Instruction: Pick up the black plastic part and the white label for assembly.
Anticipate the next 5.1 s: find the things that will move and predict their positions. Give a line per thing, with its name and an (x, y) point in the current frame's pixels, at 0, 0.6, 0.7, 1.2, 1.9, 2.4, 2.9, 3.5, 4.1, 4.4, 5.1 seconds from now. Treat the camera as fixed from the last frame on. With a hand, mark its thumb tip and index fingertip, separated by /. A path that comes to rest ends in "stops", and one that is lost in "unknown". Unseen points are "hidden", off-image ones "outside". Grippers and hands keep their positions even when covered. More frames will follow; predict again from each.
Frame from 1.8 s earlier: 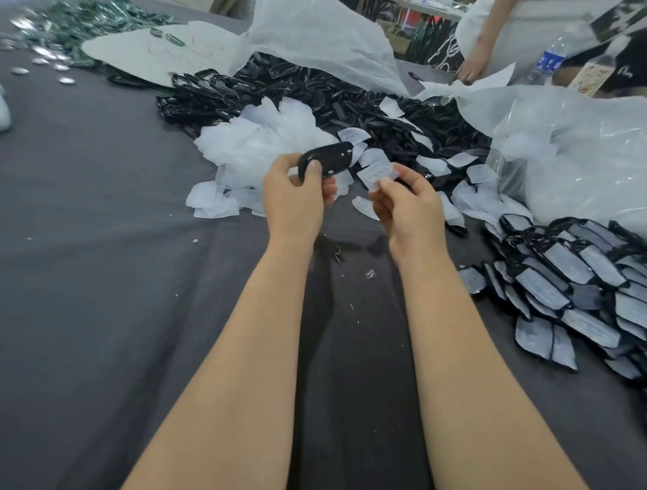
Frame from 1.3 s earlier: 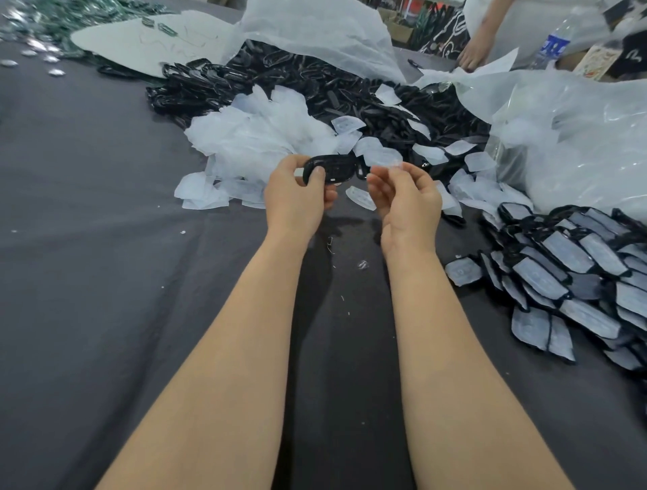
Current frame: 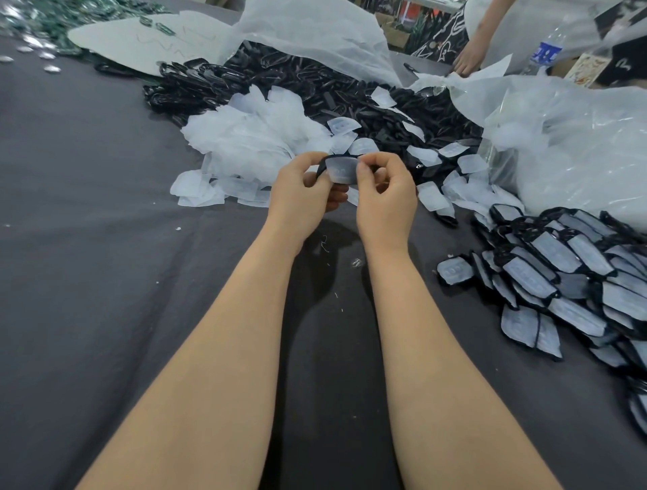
left hand: (329, 171)/(332, 157) (325, 166)/(335, 157) (322, 158)/(337, 161) (329, 175)/(327, 164) (332, 172)/(328, 163) (328, 173)/(326, 167) (321, 170)/(323, 167) (327, 179)/(323, 167) (327, 172)/(324, 169) (329, 175)/(325, 172) (335, 179)/(337, 172)
right hand: (362, 164)/(358, 163) (363, 167)/(366, 164) (363, 168)/(367, 165) (355, 172)/(360, 166) (345, 177)/(358, 168) (349, 174)/(357, 166) (352, 171)/(355, 163) (352, 173)/(355, 166) (355, 170)/(355, 165) (353, 173)/(358, 169) (354, 176)/(355, 164)

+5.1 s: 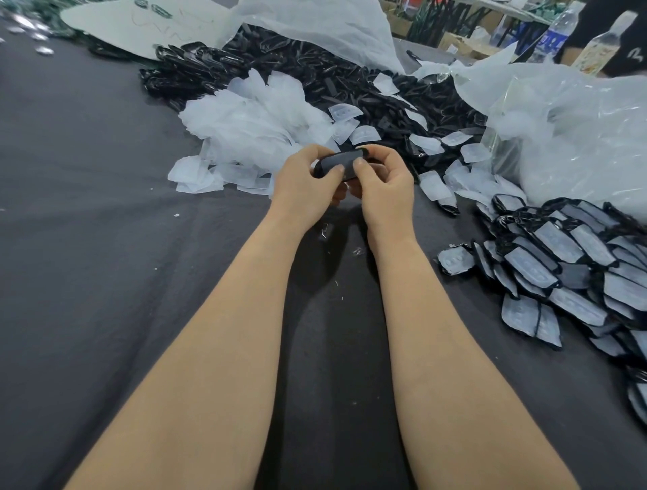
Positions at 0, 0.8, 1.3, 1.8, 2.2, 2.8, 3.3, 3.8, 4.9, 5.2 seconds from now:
left hand: (337, 167)/(338, 160) (340, 165)/(335, 166) (344, 161)/(334, 168) (338, 165)/(335, 165) (340, 170)/(338, 170) (341, 173)/(342, 170) (343, 161)/(346, 161) (339, 162)/(343, 165) (324, 162)/(341, 160) (329, 162)/(341, 157)
right hand: (356, 164)/(357, 152) (354, 161)/(363, 151) (352, 157)/(359, 158) (357, 155)/(354, 154) (357, 159)/(356, 160) (354, 164)/(351, 163) (352, 165)/(355, 165) (352, 166)/(352, 162) (350, 163)/(342, 167) (352, 163)/(348, 167)

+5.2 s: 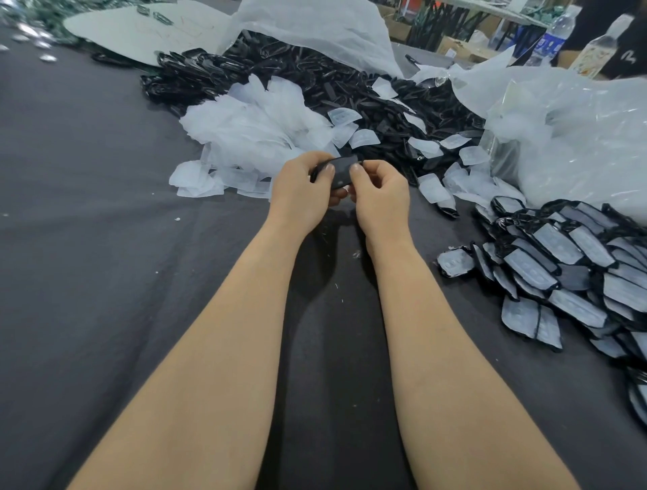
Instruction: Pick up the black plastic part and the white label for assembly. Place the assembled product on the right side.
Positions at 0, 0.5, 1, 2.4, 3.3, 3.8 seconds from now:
translucent white label: (364, 138) (364, 138) (364, 138) (364, 138) (357, 131) (350, 162)
left hand: (329, 166)/(340, 160) (322, 165)/(326, 162) (319, 170)/(323, 159) (497, 157)/(488, 155) (338, 121)/(344, 112) (317, 117)/(325, 107)
right hand: (351, 167)/(347, 170) (349, 170)/(349, 167) (355, 173)/(346, 171) (551, 177)/(545, 166) (361, 131)/(367, 119) (400, 145)/(379, 139)

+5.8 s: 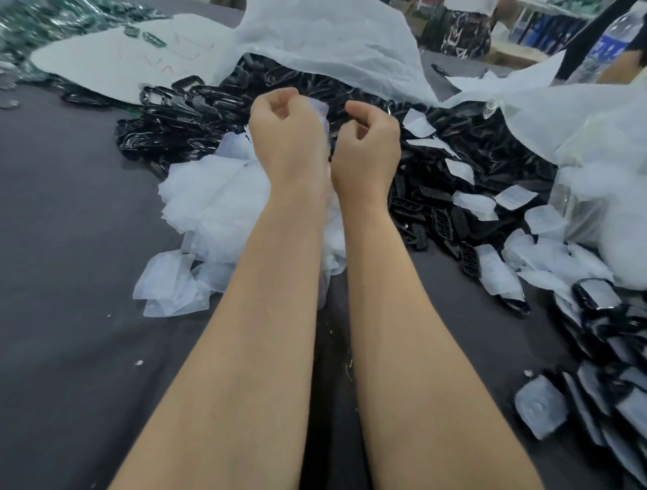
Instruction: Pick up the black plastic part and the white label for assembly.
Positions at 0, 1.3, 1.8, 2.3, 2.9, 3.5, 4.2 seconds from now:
black oval plastic frame: hidden (332, 237) (351, 248) (352, 249) (354, 244) (373, 256) (377, 257)
small black plastic insert: hidden hidden (442, 261) (374, 259) (369, 248) (376, 259) (379, 258)
left hand: (293, 107)/(298, 92) (310, 253)/(302, 242) (324, 254)/(327, 247) (321, 253)/(327, 236) (327, 250)/(326, 232) (347, 245)/(350, 245) (357, 256)/(357, 251)
right hand: (357, 126)/(350, 103) (388, 258)/(384, 240) (422, 260)/(439, 242) (403, 271)/(389, 257) (381, 264)/(391, 230) (401, 249)/(416, 253) (394, 253)/(412, 248)

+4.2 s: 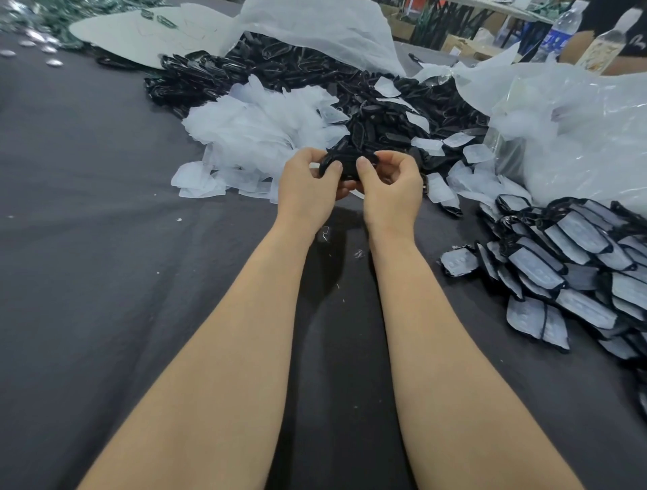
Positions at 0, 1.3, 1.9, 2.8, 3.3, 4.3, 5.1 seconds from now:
black oval plastic frame: (348, 165) (325, 157) (313, 152) (314, 154) (324, 159) stops
small black plastic insert: (349, 166) (329, 157) (317, 151) (318, 153) (328, 159) stops
translucent white label: hidden (359, 173) (355, 175) (381, 170) (367, 158) (385, 157) (382, 167)
left hand: (333, 163)/(334, 161) (315, 157)/(311, 153) (300, 153)/(299, 152) (301, 154)/(299, 153) (312, 157)/(311, 149) stops
right hand: (360, 161)/(372, 158) (375, 174)/(366, 163) (367, 180)/(368, 160) (393, 169)/(402, 167) (380, 161)/(379, 157) (380, 164)/(387, 154) (388, 154)/(386, 160)

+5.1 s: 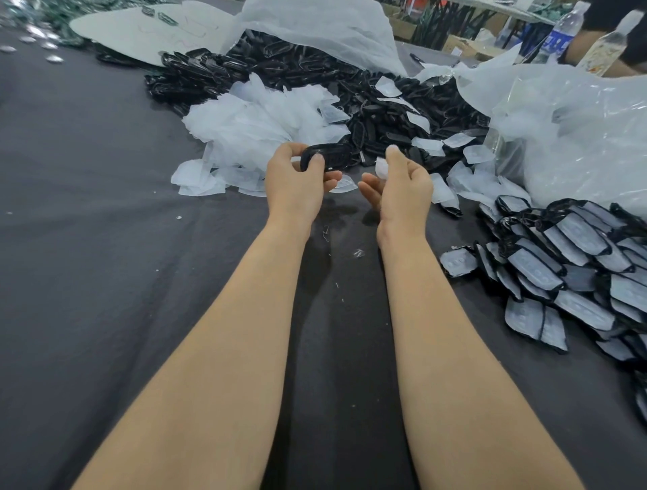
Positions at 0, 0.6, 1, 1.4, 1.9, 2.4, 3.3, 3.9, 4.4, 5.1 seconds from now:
black oval plastic frame: (327, 158) (327, 157) (337, 154) (343, 157) (343, 160) (345, 162) (343, 164) (345, 166) (347, 166) (342, 164)
translucent white label: (383, 167) (373, 141) (354, 151) (349, 156) (347, 159) (345, 161) (344, 164) (346, 165) (349, 166) (344, 164)
left hand: (315, 155)/(311, 148) (314, 155)/(311, 145) (329, 152)/(333, 143) (322, 157)/(335, 147) (335, 160)/(328, 148) (345, 159)/(329, 148) (336, 155)/(331, 153) (337, 161)/(338, 154) (332, 159)/(338, 152) (332, 164)/(332, 149)
right hand: (389, 154)/(387, 160) (380, 149)/(388, 141) (368, 152)/(369, 151) (365, 157)/(368, 156) (361, 161)/(375, 155) (359, 161)/(363, 158) (357, 164)/(363, 157) (350, 160)/(362, 154) (370, 158)/(364, 158) (360, 164)/(359, 157)

